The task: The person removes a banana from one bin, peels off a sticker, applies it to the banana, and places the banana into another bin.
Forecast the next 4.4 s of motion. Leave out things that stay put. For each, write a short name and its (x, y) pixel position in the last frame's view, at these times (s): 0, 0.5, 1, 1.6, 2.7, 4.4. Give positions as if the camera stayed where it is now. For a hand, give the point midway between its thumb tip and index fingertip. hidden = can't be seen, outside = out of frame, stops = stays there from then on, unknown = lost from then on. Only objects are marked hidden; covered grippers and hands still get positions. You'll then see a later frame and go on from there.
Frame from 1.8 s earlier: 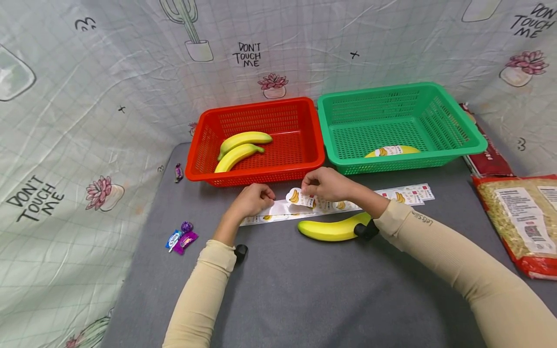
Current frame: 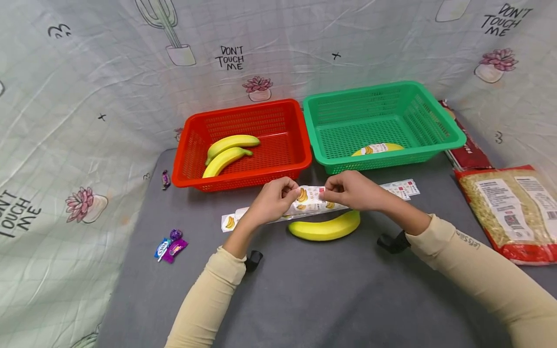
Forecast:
white banana sticker: (311, 195) (326, 221) (327, 224) stops
left hand: (298, 194) (316, 219) (315, 225) (319, 228) stops
right hand: (324, 202) (340, 224) (340, 226) (340, 227) (332, 225) unknown

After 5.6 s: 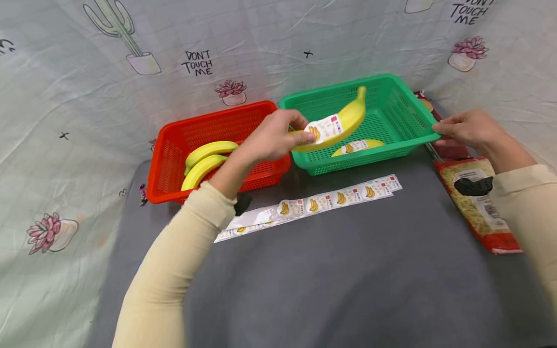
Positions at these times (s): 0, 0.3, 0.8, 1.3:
yellow banana: (329, 133) (354, 111) (353, 135) hidden
white banana sticker: (324, 130) (354, 106) (354, 132) hidden
left hand: (312, 138) (338, 113) (341, 131) unknown

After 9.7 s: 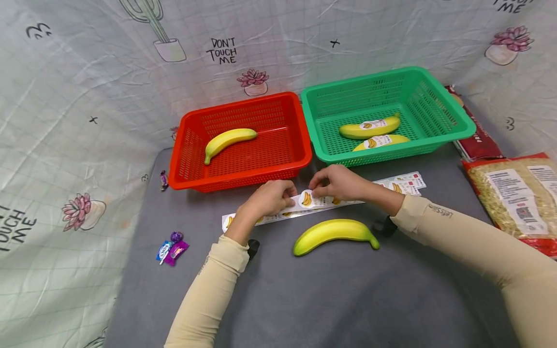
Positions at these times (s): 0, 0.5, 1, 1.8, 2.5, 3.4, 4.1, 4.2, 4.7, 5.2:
white banana sticker: (312, 199) (314, 199) (316, 197) (320, 193) (320, 197) (330, 213) (333, 226) stops
left hand: (293, 202) (294, 204) (290, 203) (297, 197) (307, 193) (315, 216) (316, 228) (316, 224) (325, 233) (325, 230)
right hand: (311, 194) (312, 196) (314, 192) (321, 187) (319, 191) (342, 218) (345, 229) (344, 229) (344, 227) (341, 224)

